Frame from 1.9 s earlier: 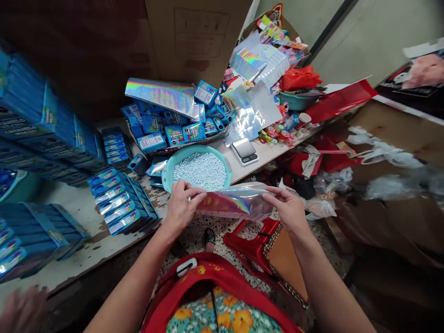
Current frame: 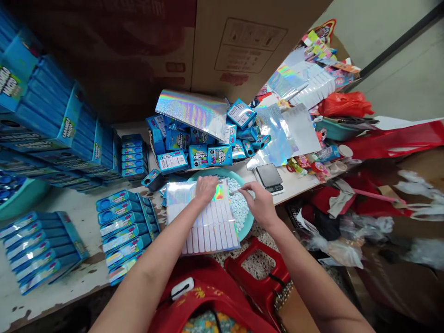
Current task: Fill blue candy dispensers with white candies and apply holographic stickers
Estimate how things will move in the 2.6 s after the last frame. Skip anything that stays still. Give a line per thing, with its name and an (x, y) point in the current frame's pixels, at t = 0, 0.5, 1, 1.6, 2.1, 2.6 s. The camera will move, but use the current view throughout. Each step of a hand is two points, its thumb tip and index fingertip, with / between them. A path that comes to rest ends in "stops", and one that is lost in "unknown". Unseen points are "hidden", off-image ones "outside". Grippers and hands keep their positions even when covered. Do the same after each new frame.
holographic sticker sheet: (203, 217) (203, 227) (198, 219) (198, 219) (205, 221) (207, 218)
small holographic sticker strip: (237, 191) (184, 209) (105, 214) hidden hidden hidden
left hand: (219, 181)/(217, 183) (178, 208)/(183, 212) (85, 226)/(93, 221) (105, 218)/(106, 209) (211, 184)/(207, 185) (214, 181)/(212, 186)
right hand: (240, 190)/(240, 192) (188, 203)/(191, 203) (111, 213)/(113, 214) (151, 201)/(151, 189) (218, 193)/(223, 181) (224, 192)/(225, 180)

